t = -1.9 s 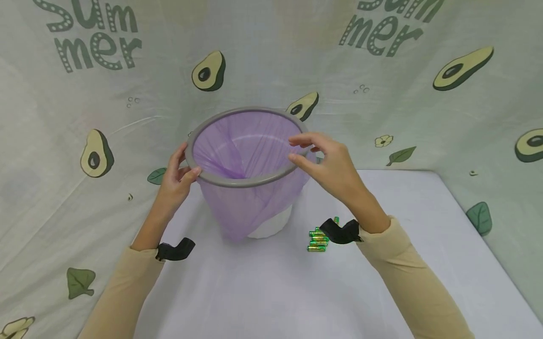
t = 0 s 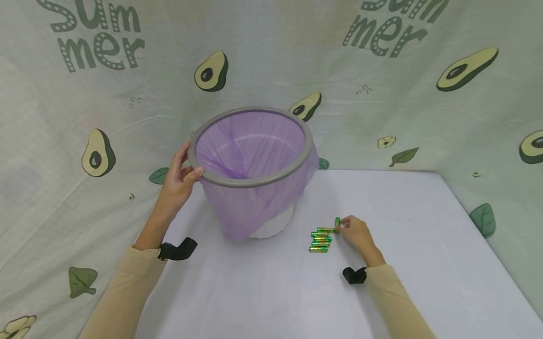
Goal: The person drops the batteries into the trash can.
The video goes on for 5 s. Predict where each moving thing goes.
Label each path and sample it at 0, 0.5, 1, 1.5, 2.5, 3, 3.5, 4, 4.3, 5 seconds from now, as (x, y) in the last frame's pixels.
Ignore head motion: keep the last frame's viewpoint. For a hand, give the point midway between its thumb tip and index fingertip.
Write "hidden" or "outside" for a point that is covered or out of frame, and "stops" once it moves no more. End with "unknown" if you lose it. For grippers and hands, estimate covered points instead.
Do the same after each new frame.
green and gold battery: (338, 225) (339, 226) (343, 223) (341, 209) (334, 174) (323, 156) (315, 135) (297, 124) (285, 122) (265, 138)
right hand: (344, 228) (349, 235) (352, 223) (352, 209) (345, 172) (334, 148) (324, 123) (301, 111) (287, 109) (269, 85)

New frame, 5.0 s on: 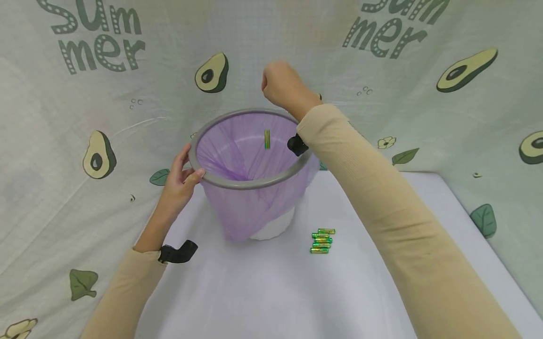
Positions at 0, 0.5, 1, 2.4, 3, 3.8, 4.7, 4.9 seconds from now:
green and gold battery: (327, 231) (327, 231) (327, 231) (327, 231) (327, 231) (328, 231) (331, 224) (332, 220)
right hand: (270, 87) (279, 97) (290, 110) (340, 213) (337, 231) (337, 236) (339, 225) (340, 221)

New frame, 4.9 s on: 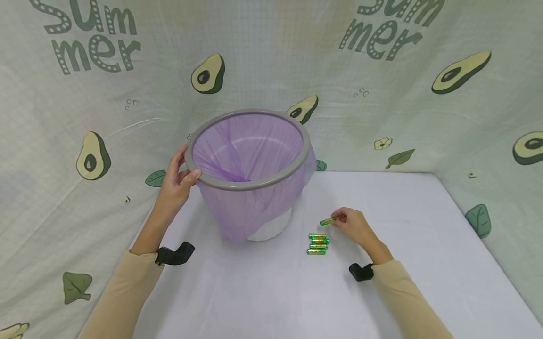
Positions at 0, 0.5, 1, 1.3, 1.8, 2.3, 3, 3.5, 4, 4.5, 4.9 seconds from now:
green and gold battery: (327, 221) (330, 203) (328, 182) (325, 169) (299, 162) (282, 166) hidden hidden hidden hidden hidden
right hand: (336, 222) (341, 204) (339, 179) (337, 164) (310, 157) (294, 162) (308, 171) (322, 194) (327, 221) (327, 243) (326, 254)

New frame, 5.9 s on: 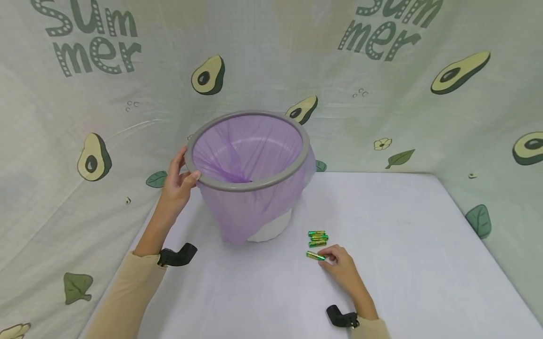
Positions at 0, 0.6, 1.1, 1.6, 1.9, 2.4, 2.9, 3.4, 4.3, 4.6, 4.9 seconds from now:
green and gold battery: (316, 256) (316, 260) (318, 235) (318, 190) (297, 171) (262, 150) (236, 124) hidden hidden hidden hidden
right hand: (322, 263) (323, 261) (328, 237) (330, 190) (308, 169) (260, 141) (232, 116) (229, 105) (313, 138) (328, 168) (327, 196)

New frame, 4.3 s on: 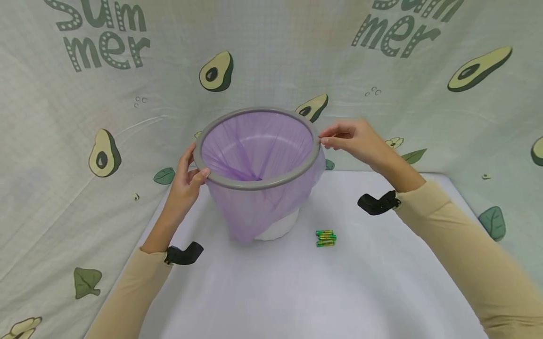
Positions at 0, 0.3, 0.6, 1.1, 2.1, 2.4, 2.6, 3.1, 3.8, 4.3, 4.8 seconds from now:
green and gold battery: (324, 232) (324, 232) (324, 232) (324, 232) (323, 232) (323, 232) (323, 232) (327, 225) (337, 186) (337, 151) (314, 136)
right hand: (324, 138) (339, 169) (337, 197) (333, 221) (331, 235) (332, 237) (331, 236) (332, 222) (340, 178) (340, 137) (312, 120)

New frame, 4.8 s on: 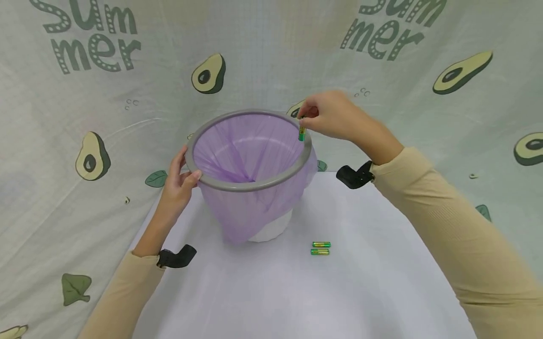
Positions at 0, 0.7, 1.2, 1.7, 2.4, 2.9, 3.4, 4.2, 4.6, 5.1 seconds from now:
green and gold battery: (303, 132) (250, 176) hidden hidden hidden hidden hidden hidden hidden hidden
green and gold battery: (322, 245) (322, 245) (322, 245) (322, 245) (322, 245) (321, 243) (319, 238) (322, 208) (324, 190) (325, 175)
right hand: (303, 119) (262, 100) (297, 113) (331, 171) (327, 232) (329, 249) (327, 243) (330, 207) (332, 186) (332, 169)

